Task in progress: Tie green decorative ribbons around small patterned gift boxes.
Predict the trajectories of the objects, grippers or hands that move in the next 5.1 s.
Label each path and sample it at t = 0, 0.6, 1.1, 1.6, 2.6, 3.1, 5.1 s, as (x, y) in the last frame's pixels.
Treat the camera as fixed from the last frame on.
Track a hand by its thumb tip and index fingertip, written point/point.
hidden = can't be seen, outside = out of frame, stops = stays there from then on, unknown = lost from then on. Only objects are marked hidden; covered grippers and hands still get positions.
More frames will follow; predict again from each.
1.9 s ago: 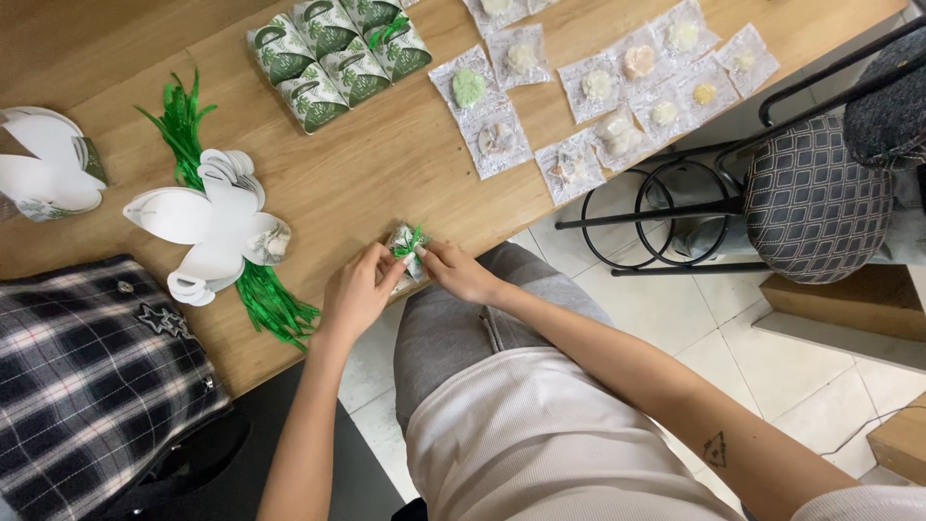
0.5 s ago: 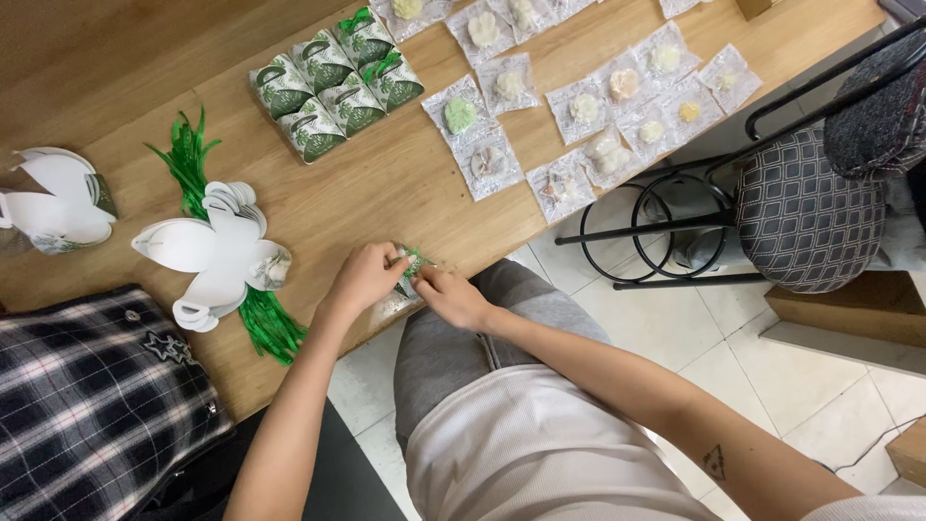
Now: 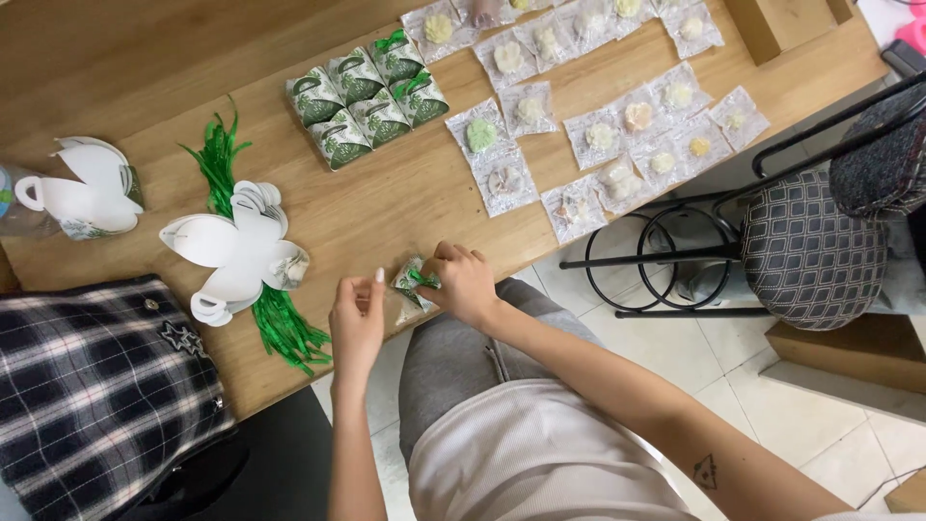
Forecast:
green leaf-patterned gift box with bow: (414, 284) (446, 256) (522, 246) (526, 250) (453, 204) (434, 133) (436, 65)
left hand: (384, 276)/(379, 294) (470, 284)/(424, 208) (528, 260)/(485, 197) (531, 265)/(489, 211) (466, 287)/(410, 247) (460, 284)/(439, 264) unknown
right hand: (419, 293)/(428, 276) (474, 245)/(458, 156) (527, 209)/(511, 167) (531, 217)/(518, 204) (478, 209)/(469, 199) (458, 139)/(449, 125) (444, 249)/(434, 231)

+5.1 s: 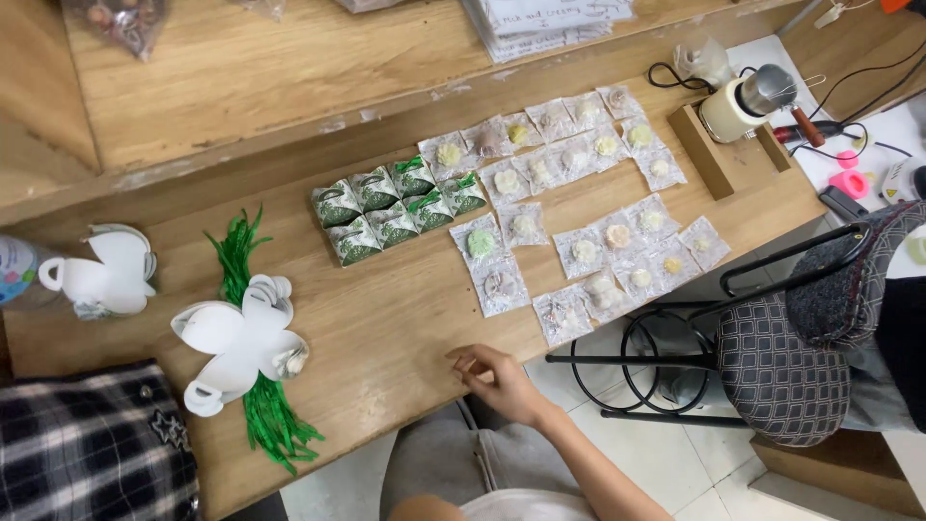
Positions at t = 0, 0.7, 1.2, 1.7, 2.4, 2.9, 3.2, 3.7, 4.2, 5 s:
green leaf-patterned gift box: (353, 240) (349, 255) (389, 321) (320, 114) (233, 89) hidden hidden hidden hidden hidden
right hand: (461, 377)/(451, 358) (496, 394)/(489, 376) unknown

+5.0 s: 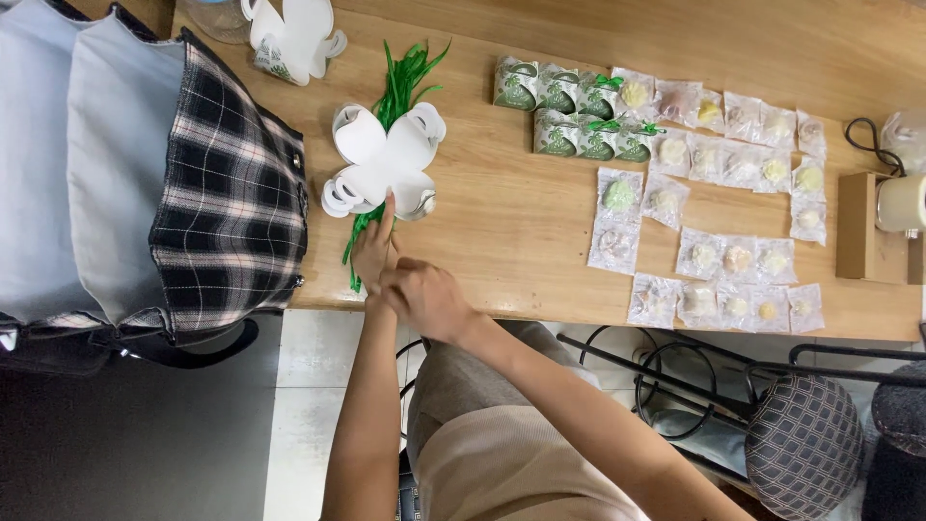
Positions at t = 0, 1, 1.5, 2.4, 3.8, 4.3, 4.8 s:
single green ribbon: hidden (657, 277) (748, 284) outside outside outside outside
left hand: (389, 233)/(390, 193) (491, 260)/(496, 242) (756, 247)/(760, 238) outside outside unknown
right hand: (384, 296)/(385, 291) (703, 271)/(645, 260) (730, 303)/(722, 271) outside outside outside outside

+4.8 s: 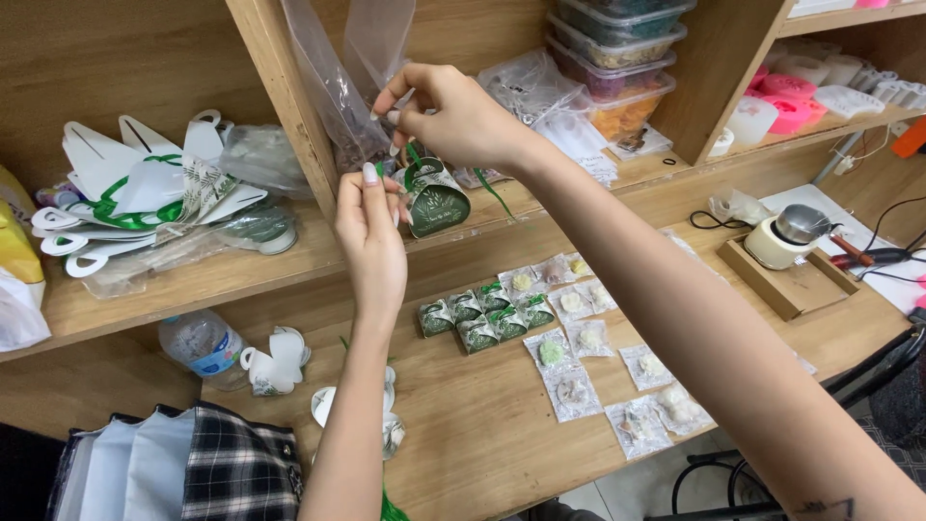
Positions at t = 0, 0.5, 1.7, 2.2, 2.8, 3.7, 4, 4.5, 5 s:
green leaf-patterned gift box: (434, 198) (434, 199) (500, 292) outside outside outside outside outside outside
single green ribbon: (412, 156) (410, 162) (473, 247) (617, 520) outside outside outside outside outside
left hand: (370, 175)/(393, 194) (411, 194)/(390, 182) (449, 240)/(451, 249) outside outside outside outside outside outside
right hand: (407, 118)/(386, 111) (412, 119)/(388, 119) (479, 241)/(476, 220) (632, 505)/(634, 501) outside outside outside outside outside

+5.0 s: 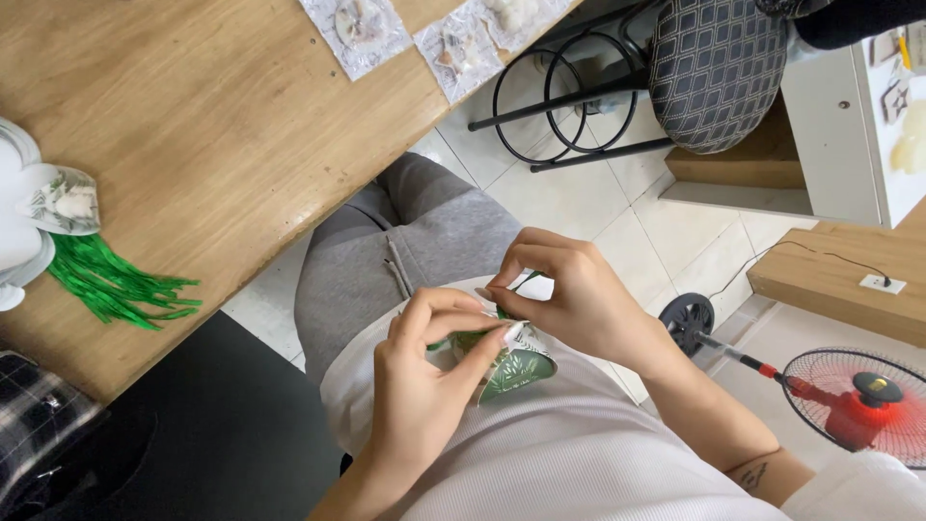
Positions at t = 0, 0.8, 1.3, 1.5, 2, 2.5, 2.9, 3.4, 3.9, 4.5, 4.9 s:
single green ribbon: (502, 310) (496, 280) (508, 286) (506, 286) (554, 243) (501, 284) (504, 290) (511, 291) (514, 280) (501, 273) (510, 277)
left hand: (503, 333)/(477, 311) (493, 294)/(482, 273) (495, 292)/(484, 267) (495, 293)/(487, 268) (493, 296)/(488, 278) (492, 292)/(488, 279) (490, 292)/(489, 274) (491, 297)/(457, 280) (509, 333)/(466, 297) (506, 331)/(503, 309) (503, 321)/(498, 314)
right hand: (498, 296)/(502, 285) (707, 317)/(603, 330) (649, 338)/(559, 337) (648, 310)/(558, 327) (918, 76)/(799, 168) (518, 261)/(501, 274) (497, 267)/(496, 300) (508, 264)/(499, 275) (510, 258)/(503, 260) (494, 272)/(495, 283) (518, 235)/(522, 220)

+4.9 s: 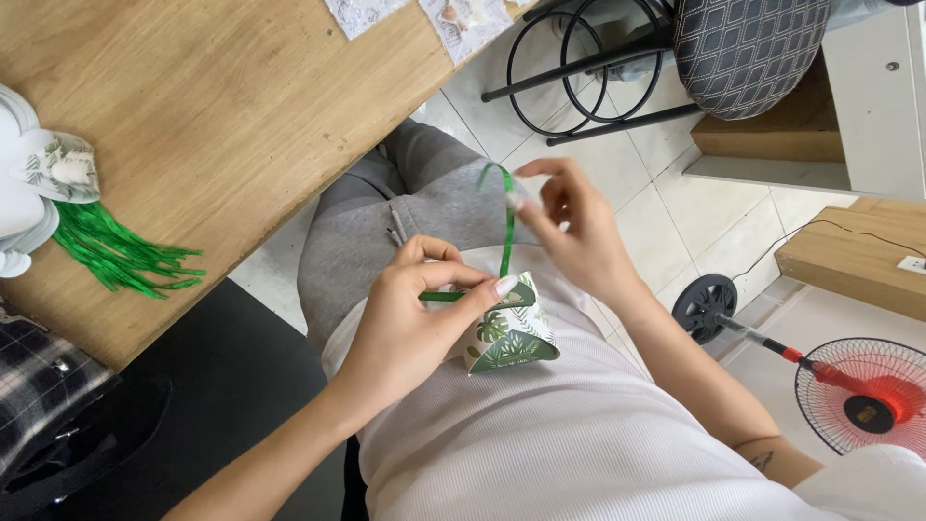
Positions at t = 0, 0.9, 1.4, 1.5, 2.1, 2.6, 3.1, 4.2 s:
single green ribbon: (508, 249) (494, 258) (503, 286) (507, 290) (530, 306) (528, 313) (581, 238) (514, 266)
right hand: (517, 207)/(522, 191) (671, 343)/(582, 330) (639, 304)/(554, 305) (671, 276)/(572, 292) (598, 251)/(561, 261) (563, 307)/(542, 306) (767, 185)/(631, 178) (520, 261)/(511, 270)

